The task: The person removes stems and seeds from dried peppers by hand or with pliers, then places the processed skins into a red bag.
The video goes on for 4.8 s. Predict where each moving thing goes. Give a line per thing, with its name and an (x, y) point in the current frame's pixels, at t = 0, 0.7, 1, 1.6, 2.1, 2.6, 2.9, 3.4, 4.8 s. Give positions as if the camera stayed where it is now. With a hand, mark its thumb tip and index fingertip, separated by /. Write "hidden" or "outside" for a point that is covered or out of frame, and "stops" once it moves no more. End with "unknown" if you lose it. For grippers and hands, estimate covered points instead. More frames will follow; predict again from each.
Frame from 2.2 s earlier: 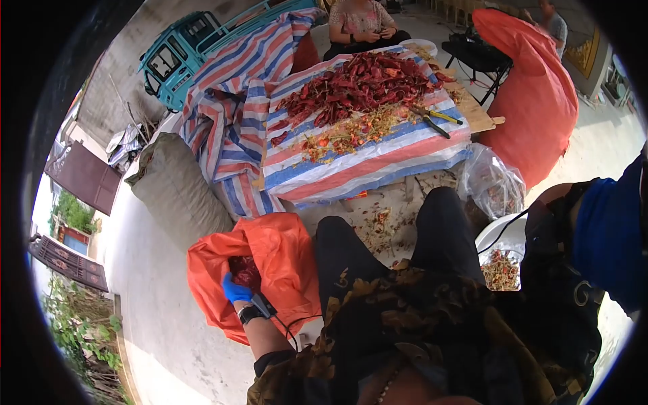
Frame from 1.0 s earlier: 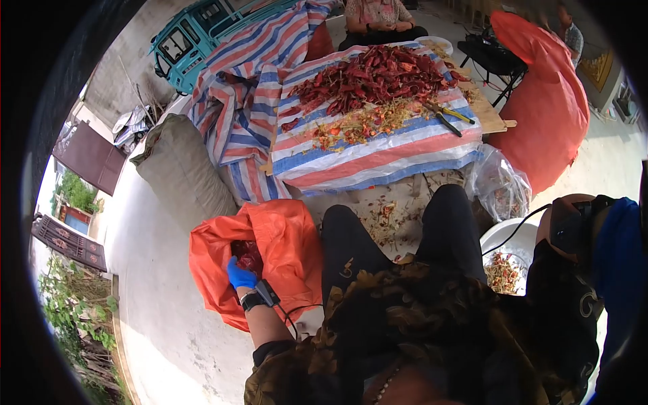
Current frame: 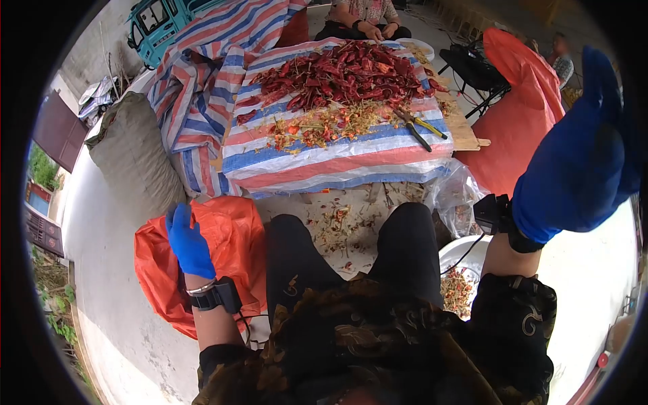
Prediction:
bunch of dried red peppers: hidden hidden hidden (423, 81) (330, 88) (333, 103) (337, 106) (337, 109) (336, 117)
left hand: (189, 221)/(182, 204) (342, 123)/(344, 111) (342, 121)/(345, 112) (336, 105)/(342, 99) (325, 94)/(324, 87) (330, 102)/(335, 102) (341, 108)/(340, 106) (341, 109)/(344, 113) (339, 112)/(342, 96)

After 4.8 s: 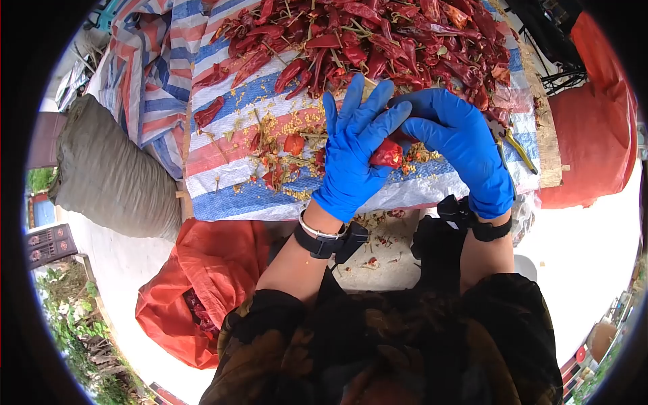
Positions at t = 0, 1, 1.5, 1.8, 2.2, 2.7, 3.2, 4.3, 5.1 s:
bunch of dried red peppers: (386, 154) (370, 146) (364, 131) (336, 126) (342, 130) (331, 118) (319, 116) (315, 107) (315, 113)
dark red dried pepper: hidden hidden hidden (501, 107) (475, 95) (377, 119) (361, 110) hidden hidden
dried red pepper: hidden hidden hidden hidden hidden hidden hidden (363, 91) (351, 115)
left hand: (390, 136)/(403, 105) (386, 138)/(382, 112) (390, 138)/(372, 115) (368, 121)/(346, 111) (380, 126)/(361, 114) (371, 120)/(359, 108) (350, 115)/(345, 102) (352, 108)/(348, 88) (344, 115)/(330, 91)
right hand: (411, 125)/(406, 102) (407, 102)/(399, 105) (420, 117)/(434, 119) (502, 113)/(507, 96) (488, 89)/(489, 86) (412, 103)/(392, 102) (381, 120)/(377, 112) (394, 110)/(384, 88) (505, 125)/(506, 108)

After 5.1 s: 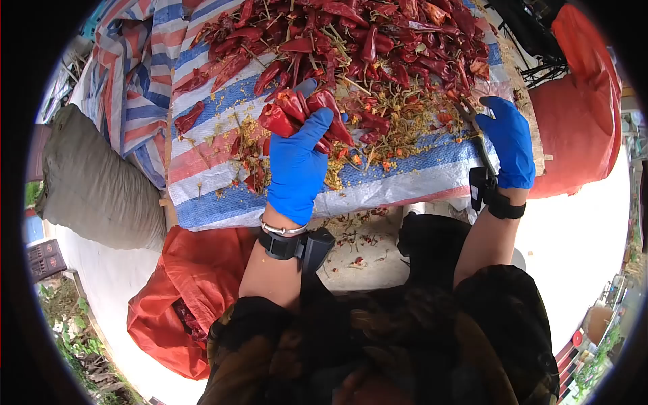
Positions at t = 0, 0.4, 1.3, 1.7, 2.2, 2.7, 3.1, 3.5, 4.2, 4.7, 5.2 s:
yellow-and-black pliers: (478, 132) (479, 128) (456, 102) (370, 164) (340, 167) (349, 160) (353, 160) (361, 155) (346, 163) (348, 164) (365, 159)
bunch of dried red peppers: (294, 113) (284, 125) (273, 130) (266, 125) (273, 129) (279, 134) (290, 140) (266, 133) (273, 128) (278, 130) (278, 146)
dried red pepper: (330, 113) (317, 114) (301, 105) (292, 103) (292, 101) (296, 105) (300, 109) (299, 101) (296, 104) (299, 104) (306, 114)
left hand: (323, 114)/(308, 91) (307, 115)/(301, 93) (298, 116)/(294, 98) (296, 113)/(285, 96) (294, 119)/(277, 94) (298, 120)/(285, 99) (296, 121)/(289, 109) (303, 112)/(293, 95) (291, 120)/(283, 97) (294, 126)/(285, 98) (292, 124)/(294, 108)
right hand: (485, 118)/(486, 101) (490, 134)/(492, 126) (447, 119)/(430, 124) (394, 192)/(334, 182) (377, 200)/(337, 211) (387, 182)/(325, 179) (378, 167)/(346, 195) (382, 146)/(396, 190) (365, 167)/(333, 200) (371, 163)/(333, 204) (397, 148)/(420, 203)

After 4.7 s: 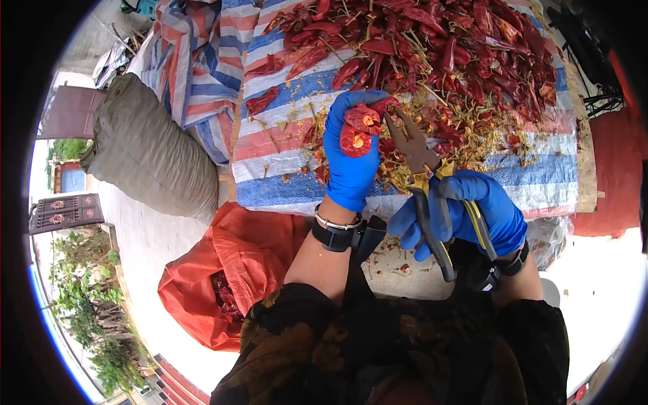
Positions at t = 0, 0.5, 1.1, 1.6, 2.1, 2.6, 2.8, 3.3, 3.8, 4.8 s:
yellow-and-black pliers: (427, 172) (443, 170) (436, 169) (497, 139) (552, 151) stops
bunch of dried red peppers: (360, 128) (359, 142) (350, 126) (308, 107) (332, 111) (359, 120) (363, 119) (352, 110) (355, 93) (394, 119)
dried red pepper: (384, 105) (390, 116) (381, 110) (339, 90) (350, 104) (377, 114) (384, 116) hidden hidden hidden
dried red pepper scrap: hidden hidden hidden hidden hidden (449, 135) (459, 116) hidden hidden hidden
small dried red pepper: hidden hidden hidden hidden hidden hidden hidden hidden (442, 81) (426, 119)
left hand: (376, 126)/(371, 97) (374, 123)/(380, 108) (368, 116)/(370, 99) (335, 105)/(321, 88) (365, 111)/(363, 106) (397, 127)/(396, 113) (409, 127)/(408, 100) (385, 107)/(387, 100) (392, 102)/(388, 88) (430, 133)/(421, 117)
right hand: (453, 175)/(407, 208) (475, 165)/(487, 221) (461, 165)/(452, 212) (492, 159)/(492, 168) (551, 155)/(558, 150) (462, 130)/(462, 124) (470, 120)/(466, 124) (449, 105)/(444, 80) (459, 77)/(455, 71) (439, 111)/(434, 103)

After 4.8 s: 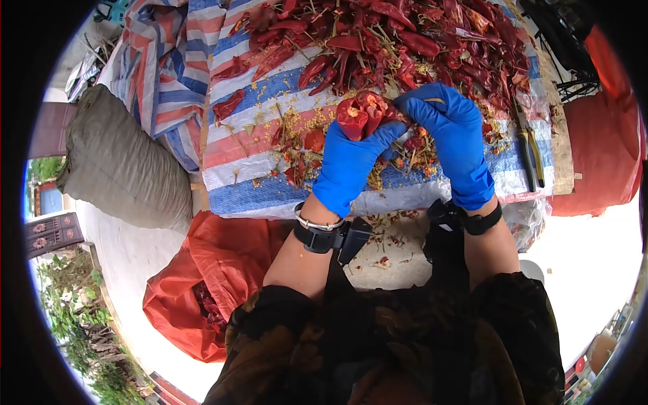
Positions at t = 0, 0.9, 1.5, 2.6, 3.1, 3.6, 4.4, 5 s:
bunch of dried red peppers: (361, 115) (367, 128) (366, 115) (331, 103) (313, 121) (313, 113) (346, 118) (303, 118)
long dried red pepper: hidden hidden (421, 39) (414, 70) (364, 123) (366, 96) (370, 149) (356, 140)
left hand: (399, 127)/(390, 112) (410, 146)/(396, 126) (405, 128)/(395, 120) (378, 113)/(363, 92) (358, 116)/(354, 98) (360, 133)/(353, 96) (385, 163)/(383, 125) (342, 110)/(347, 111)
right hand: (408, 105)/(403, 97) (418, 109)/(411, 118) (445, 80)/(447, 83) (431, 82)/(431, 74) (387, 127)/(379, 120) (395, 123)/(397, 116) (387, 156)/(384, 156) (387, 138)/(379, 151)

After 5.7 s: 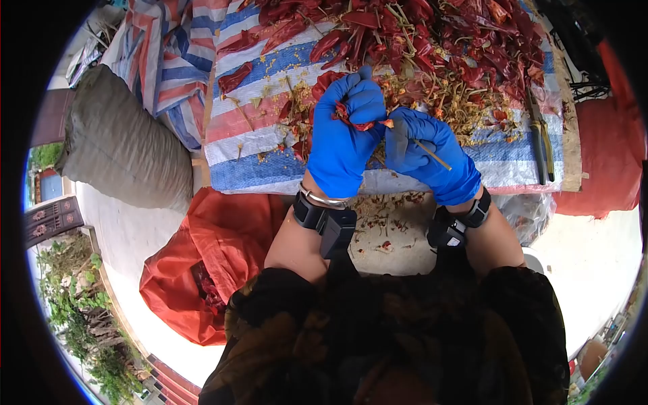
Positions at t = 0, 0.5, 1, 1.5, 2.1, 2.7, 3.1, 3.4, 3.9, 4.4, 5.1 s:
bunch of dried red peppers: (335, 98) (313, 79) (341, 66) (352, 76) (398, 99) (393, 119) (392, 106) (395, 111) (344, 80) (348, 70) (363, 78)
long dried red pepper: (362, 124) (353, 109) (382, 106) hidden hidden hidden hidden hidden hidden hidden hidden
wrinkled dried red pepper: hidden hidden (464, 33) (453, 52) (434, 101) (437, 113) (436, 108) (436, 115) (399, 108) (406, 100) hidden
dried red pepper: hidden hidden hidden hidden hidden hidden hidden hidden hidden (462, 45) (435, 65)
left hand: (348, 78)/(359, 69) (338, 68)/(347, 52) (375, 65)/(380, 49) (392, 79)/(385, 56) (429, 117)/(417, 90) (433, 131)/(420, 102) (437, 131)/(421, 97) (438, 136)/(424, 105) (385, 82)/(378, 67) (386, 76)/(385, 66) (415, 93)/(405, 68)
right hand: (406, 119)/(398, 131) (461, 84)/(464, 60) (479, 60)/(484, 34) (471, 77)/(473, 55) (445, 94)/(448, 84) (452, 85)/(438, 87) (451, 84)/(437, 95) (452, 86)/(445, 99) (456, 79)/(461, 61) (466, 64)/(471, 45) (435, 84)/(436, 75)

